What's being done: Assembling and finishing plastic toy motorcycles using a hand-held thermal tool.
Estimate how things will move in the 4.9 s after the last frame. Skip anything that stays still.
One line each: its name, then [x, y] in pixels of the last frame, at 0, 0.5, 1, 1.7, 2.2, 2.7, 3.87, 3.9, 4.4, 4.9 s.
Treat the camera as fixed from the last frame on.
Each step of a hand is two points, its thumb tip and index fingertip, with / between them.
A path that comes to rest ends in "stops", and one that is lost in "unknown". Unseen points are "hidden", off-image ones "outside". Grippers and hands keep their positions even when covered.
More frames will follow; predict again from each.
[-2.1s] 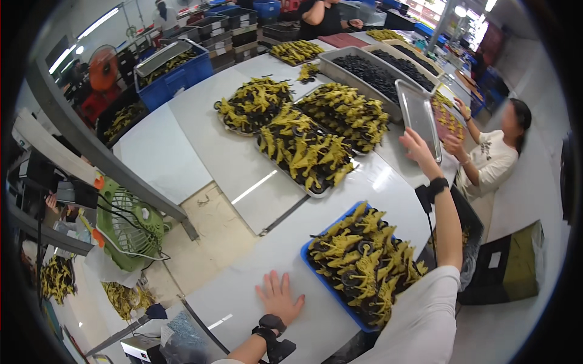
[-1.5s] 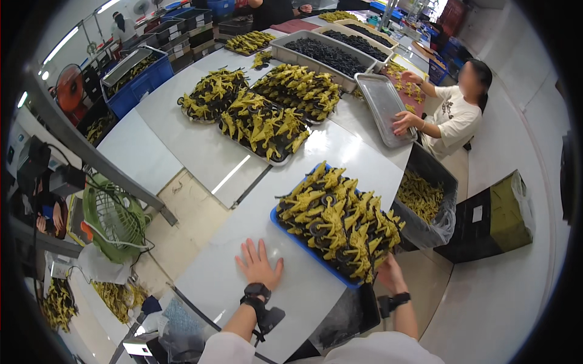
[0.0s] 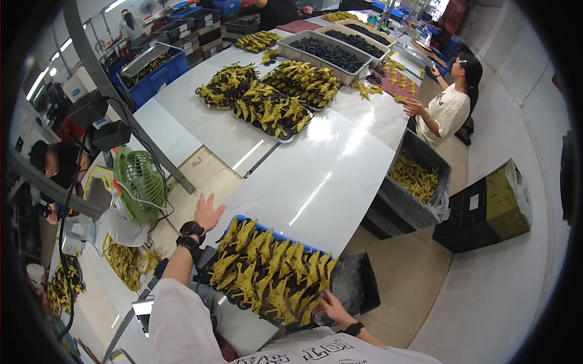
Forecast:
blue tray of toy motorcycles: [271, 271] [269, 272] [269, 272] [269, 272] [269, 272] [269, 272] [267, 272] [267, 273] [269, 275] [267, 285]
metal tray of toy motorcycles: [271, 111] [271, 111] [270, 111] [292, 153] [297, 176] [291, 191] [298, 200] [298, 201] [310, 212] [313, 226]
right hand: [320, 300]/[319, 288] [351, 139]/[349, 142] [294, 138]/[300, 134] [326, 189]/[333, 183] [335, 212]/[341, 203] [332, 228]/[337, 218] [322, 237]/[331, 234] [322, 238]/[330, 236] [326, 252]/[333, 252] [327, 266]/[328, 265]

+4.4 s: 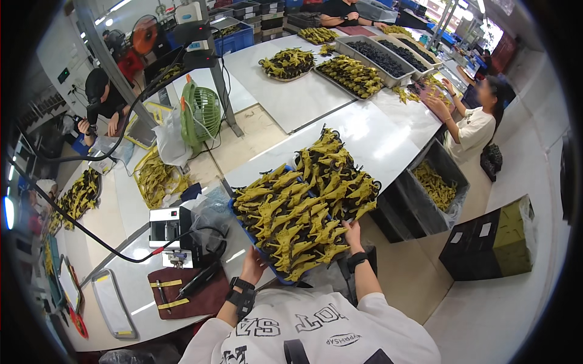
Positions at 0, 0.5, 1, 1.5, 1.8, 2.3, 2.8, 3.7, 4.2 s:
blue tray of toy motorcycles: [288, 221] [284, 229] [289, 226] [289, 230] [296, 230] [280, 237] [281, 244] [278, 243] [268, 256]
metal tray of toy motorcycles: [339, 175] [339, 185] [342, 185] [332, 178] [334, 184] [345, 190] [347, 195] [346, 192] [320, 173]
left hand: [251, 245]/[265, 246] [249, 247]/[262, 245] [259, 243]/[267, 240] [263, 255]/[264, 235] [268, 258]/[272, 244] [251, 255]/[258, 250] [244, 269]/[252, 269] [251, 272]/[252, 249] [251, 295]/[244, 277]
right hand: [343, 220]/[349, 224] [341, 231]/[341, 233] [347, 230]/[343, 231] [348, 229]/[344, 232] [349, 237]/[342, 240] [346, 244]/[349, 246] [354, 259]/[350, 251] [348, 232]/[344, 231] [331, 217]/[329, 222]

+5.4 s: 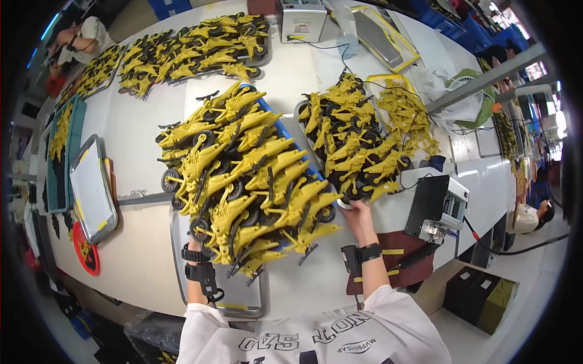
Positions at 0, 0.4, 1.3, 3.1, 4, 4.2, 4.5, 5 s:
blue tray of toy motorcycles: [244, 175] [249, 150] [253, 137] stops
white-lined metal tray with yellow tape: [93, 189] [93, 189] [93, 189] [91, 225] [301, 256] [305, 260] [310, 271] [462, 221]
left hand: [195, 222]/[202, 212] [213, 175]/[224, 168] [170, 190]/[168, 182] [132, 278]/[135, 271] [194, 282]/[193, 267] [189, 284]/[191, 265] [177, 286]/[186, 261] [176, 296]/[203, 258]
right hand: [353, 205]/[351, 192] [281, 262]/[287, 248] [252, 284]/[255, 275] [244, 288]/[237, 259] [330, 287]/[322, 270] [332, 290]/[324, 273] [343, 293]/[336, 278] [476, 314]/[478, 303]

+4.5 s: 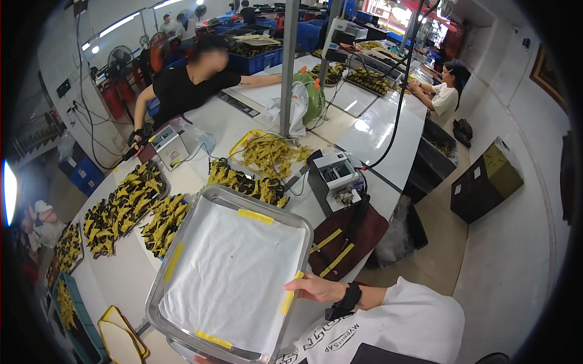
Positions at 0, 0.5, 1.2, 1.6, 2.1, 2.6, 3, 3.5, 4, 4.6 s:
white-lined metal tray with yellow tape: [231, 275] [311, 183] [431, 186] [419, 145] [422, 120] [414, 118] [424, 83] [413, 56] [397, 55] [395, 47]
left hand: [188, 352]/[186, 335] [181, 347]/[186, 316] [205, 310]/[210, 300] [280, 278]/[278, 271] [369, 207]/[374, 204] [400, 187]/[396, 185] [396, 166]/[393, 165] [389, 164]/[388, 168] [383, 163]/[382, 168] [385, 164]/[381, 171]
right hand: [286, 284]/[278, 280] [420, 207]/[413, 200] [444, 198]/[438, 193] [413, 171]/[409, 168] [399, 163]/[390, 168] [418, 162]/[416, 169] [424, 139]/[421, 140] [408, 80]/[405, 81] [396, 73]/[393, 74] [386, 97]/[384, 95]

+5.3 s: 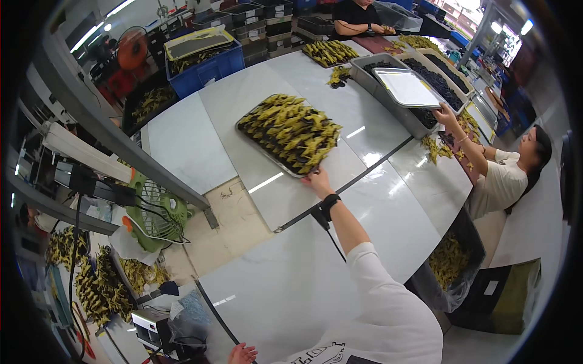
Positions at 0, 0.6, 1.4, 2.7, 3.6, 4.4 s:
metal tray of toy motorcycles in rows: [289, 134] [229, 133] [229, 133] hidden hidden hidden
black corded hand tool: [188, 361] [188, 361] [188, 361] [188, 361] [194, 363] outside
left hand: [240, 347]/[245, 342] outside unknown
right hand: [310, 175]/[314, 161] [291, 243]/[289, 235] outside [179, 363]/[179, 355] [182, 360]/[186, 357] outside

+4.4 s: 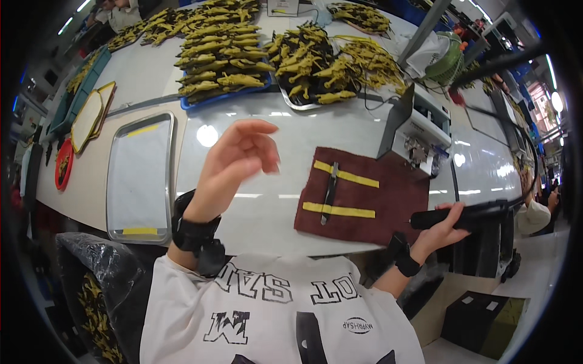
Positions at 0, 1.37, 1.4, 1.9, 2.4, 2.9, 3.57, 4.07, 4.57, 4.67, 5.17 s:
blue tray of toy motorcycles: [224, 64] [219, 97] [219, 100] [211, 128] [211, 125] [222, 95] [236, 93] stops
black corded hand tool: [457, 217] [432, 198] [433, 198] [432, 194] [433, 190] [434, 192] [439, 197] [442, 215] [442, 211] [440, 206] [475, 155]
yellow toy motorcycle: hidden hidden hidden hidden hidden hidden hidden [310, 67] [343, 191] stops
left hand: [260, 163]/[273, 129] [216, 156]/[219, 150] [217, 159]/[219, 153] [188, 184]/[193, 184] [192, 180]/[195, 182] [209, 146]/[212, 151] [257, 29]/[242, 23] [271, 45]/[279, 39] [338, 213]/[350, 176] stops
right hand: [457, 203]/[469, 204] [421, 191]/[442, 168] [420, 190]/[439, 167] [426, 189]/[438, 167] [429, 182]/[437, 163] [431, 183]/[438, 166] [441, 189]/[447, 176] [448, 201]/[453, 186] [445, 199]/[452, 185] [442, 194]/[447, 180] [476, 136]/[476, 124]

